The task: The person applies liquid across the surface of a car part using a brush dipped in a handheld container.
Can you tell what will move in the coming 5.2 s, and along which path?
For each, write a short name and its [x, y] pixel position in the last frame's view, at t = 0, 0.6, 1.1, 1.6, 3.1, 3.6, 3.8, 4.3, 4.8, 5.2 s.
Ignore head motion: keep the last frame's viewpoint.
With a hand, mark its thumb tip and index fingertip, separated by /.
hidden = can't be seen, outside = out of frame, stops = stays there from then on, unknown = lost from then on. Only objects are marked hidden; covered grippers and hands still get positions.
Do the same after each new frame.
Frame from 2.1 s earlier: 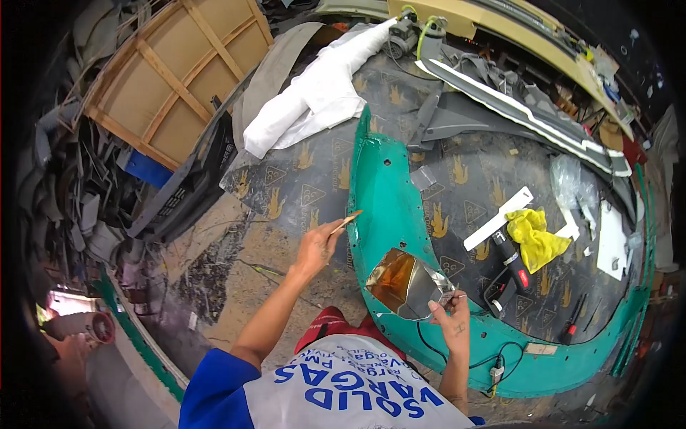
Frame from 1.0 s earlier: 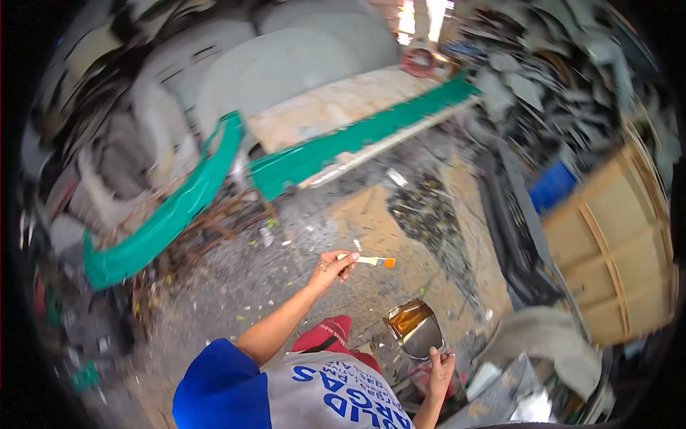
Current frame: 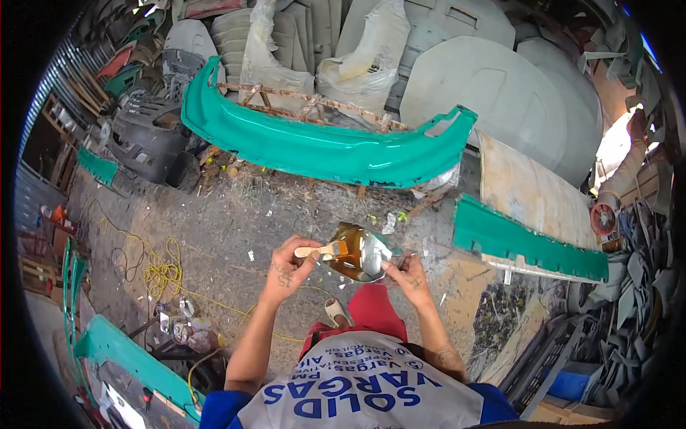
small wooden-handled paintbrush: [323, 250] [370, 149] [441, 125] [464, 129] [486, 115] [479, 119] [483, 121] [482, 121] stops
cut-open metal can: [359, 253] [395, 170] [450, 145] [488, 140] [496, 170] [488, 170] [485, 169] stops
left hand: [315, 255]/[315, 249] [363, 145]/[361, 145] [441, 124]/[440, 122] [460, 117]/[457, 123] [486, 116]/[486, 116] [476, 119]/[480, 120] [484, 122]/[483, 121] [480, 121]/[482, 120] [467, 116]/[475, 119] [471, 117]/[476, 119]
right hand: [385, 265]/[398, 260] [407, 176]/[417, 183] [455, 147]/[465, 164] [493, 142]/[499, 159] [502, 179]/[504, 190] [491, 179]/[495, 189] [487, 179]/[492, 189] [484, 183]/[489, 194] stops

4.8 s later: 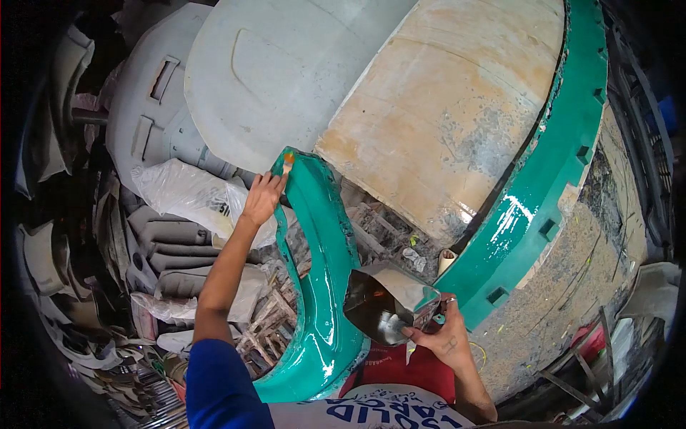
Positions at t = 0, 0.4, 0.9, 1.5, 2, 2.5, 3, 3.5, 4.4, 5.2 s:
small wooden-handled paintbrush: [284, 175] [284, 178] [285, 195] [293, 213] [280, 160] [313, 202] [324, 254] [318, 220] [317, 196] [312, 150]
cut-open metal can: [390, 305] [387, 305] [387, 302] [380, 299] [387, 302] [393, 269] [384, 225] [346, 224] [407, 229] [438, 233]
left hand: [278, 192]/[285, 174] [277, 195]/[283, 178] [278, 205]/[285, 193] [289, 216]/[292, 211] [279, 159]/[283, 160] [309, 203]/[312, 204] [318, 262]/[328, 250] [321, 222]/[324, 216] [320, 211]/[320, 208] [313, 150]/[308, 155]
right hand: [407, 331]/[433, 300] [402, 332]/[432, 299] [404, 328]/[429, 296] [398, 326]/[428, 293] [403, 327]/[429, 297] [405, 292]/[437, 264] [393, 241]/[430, 225] [347, 242]/[388, 223] [420, 254]/[457, 232] [458, 268]/[489, 238]

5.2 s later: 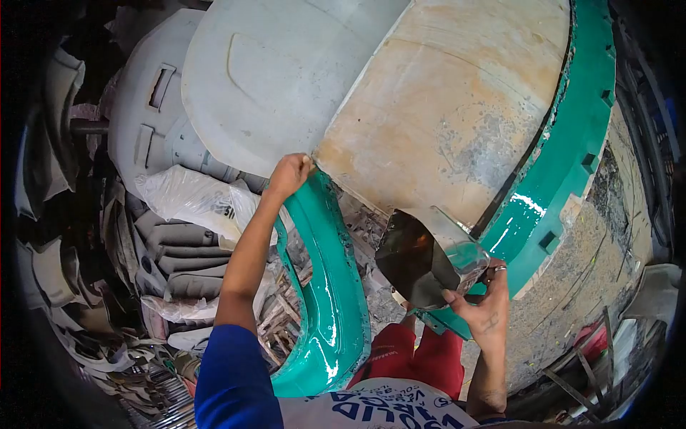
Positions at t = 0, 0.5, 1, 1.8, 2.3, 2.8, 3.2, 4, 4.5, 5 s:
small wooden-handled paintbrush: [308, 162] [330, 199] [323, 186] [311, 175] [312, 171] [301, 159] [312, 165] [302, 159] [310, 162] [299, 159]
cut-open metal can: [428, 258] [429, 259] [431, 261] [429, 259] [429, 259] [431, 257] [425, 259] [422, 261] [423, 262] [414, 267]
left hand: [309, 162]/[304, 167] [329, 211]/[332, 209] [318, 199]/[320, 198] [309, 166]/[306, 174] [310, 158]/[306, 162] [300, 149]/[300, 151] [310, 158]/[307, 163] [303, 152]/[297, 154] [307, 161]/[308, 163] [298, 160]/[301, 161]
right hand: [445, 295]/[481, 263] [445, 296]/[478, 265] [453, 298]/[480, 265] [445, 296]/[479, 265] [450, 297]/[478, 262] [446, 297]/[480, 264] [441, 297]/[475, 265] [435, 299]/[474, 266] [435, 299]/[473, 263] [426, 304]/[459, 272]

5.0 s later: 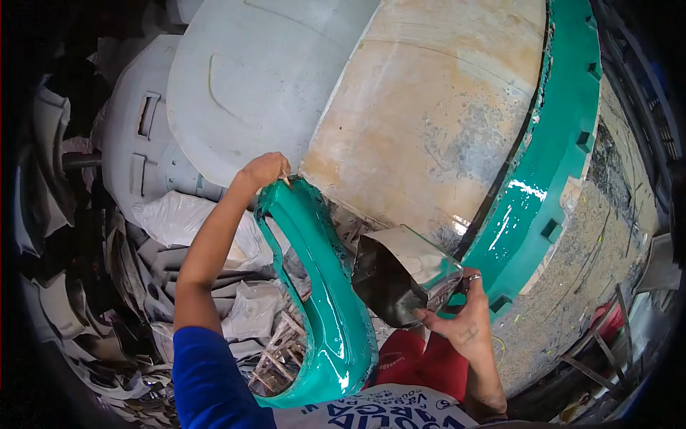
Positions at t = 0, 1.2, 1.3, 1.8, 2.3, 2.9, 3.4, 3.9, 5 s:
small wooden-handled paintbrush: [284, 175] [296, 174] [302, 176] [288, 183] [295, 190] [302, 201] [302, 215] [289, 298] [328, 324]
cut-open metal can: [405, 277] [386, 286] [387, 286] [382, 291] [378, 294] [384, 298] [388, 302] [350, 293] [359, 297]
left hand: [283, 177]/[287, 177] [293, 176]/[292, 177] [298, 179]/[299, 179] [283, 185]/[282, 187] [292, 190]/[292, 190] [298, 202]/[299, 205] [302, 224]/[308, 215] [285, 303]/[284, 297] [326, 328]/[324, 321]
right hand: [421, 315]/[454, 277] [401, 322]/[441, 279] [405, 321]/[440, 283] [401, 323]/[438, 286] [397, 327]/[431, 291] [401, 329]/[437, 292] [403, 332]/[439, 300] [361, 315]/[406, 289] [375, 324]/[407, 307]

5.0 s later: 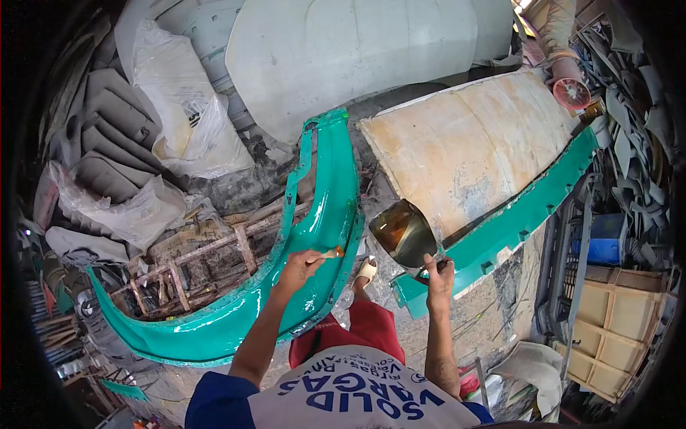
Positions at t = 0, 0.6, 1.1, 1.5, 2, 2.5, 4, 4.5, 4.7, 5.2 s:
small wooden-handled paintbrush: [325, 255] [339, 139] [337, 243] [333, 146] [322, 205] [326, 167] [312, 282] [329, 265] [304, 246] [303, 270]
cut-open metal can: [407, 236] [420, 250] [415, 241] [409, 265] [402, 270] [388, 276] [382, 280] [354, 271] [351, 269] [390, 284]
left hand: [323, 258]/[320, 252] [342, 140]/[343, 141] [334, 242]/[337, 236] [327, 143]/[329, 146] [318, 214]/[327, 203] [321, 160]/[325, 161] [306, 283]/[314, 276] [326, 267]/[331, 262] [294, 253]/[299, 244] [300, 267]/[307, 272]
right hand: [426, 256]/[436, 256] [443, 271]/[449, 269] [438, 262]/[445, 256] [429, 290]/[439, 285] [424, 297]/[433, 291] [407, 299]/[421, 296] [396, 298]/[417, 299] [362, 287]/[391, 286] [365, 285]/[391, 284] [409, 312]/[416, 306]

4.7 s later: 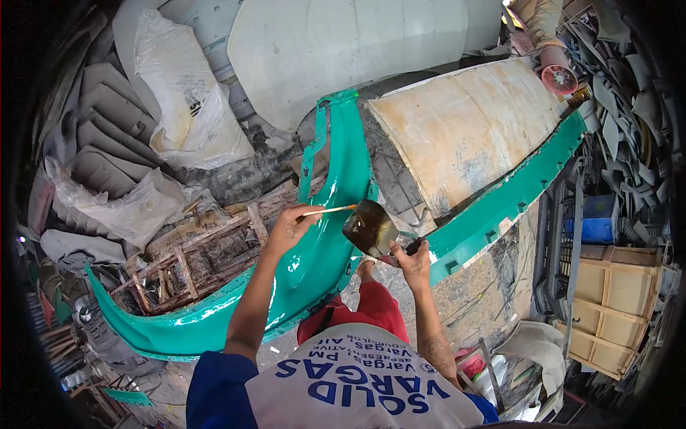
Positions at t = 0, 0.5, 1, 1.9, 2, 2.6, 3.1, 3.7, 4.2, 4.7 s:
small wooden-handled paintbrush: [328, 210] [323, 240] [336, 186] [344, 129] [341, 151] [335, 152] [335, 132] [326, 194] [336, 122] [316, 232]
cut-open metal can: [374, 231] [410, 246] [422, 272] [434, 295] [436, 294] [436, 287] [432, 282] [421, 271] [424, 284] [418, 268]
left hand: [318, 217]/[323, 209] [319, 236]/[326, 241] [330, 191]/[342, 186] [342, 128]/[345, 128] [334, 157]/[345, 147] [331, 145]/[334, 146] [330, 139]/[335, 134] [320, 200]/[331, 189] [333, 131]/[335, 123] [305, 249]/[315, 236]
right hand: [389, 244]/[411, 244] [432, 269]/[435, 266] [440, 299]/[442, 294] [446, 322]/[452, 318] [450, 321]/[456, 317] [451, 314]/[459, 308] [447, 309]/[455, 303] [442, 297]/[450, 288] [438, 309]/[446, 305] [436, 290]/[445, 285]

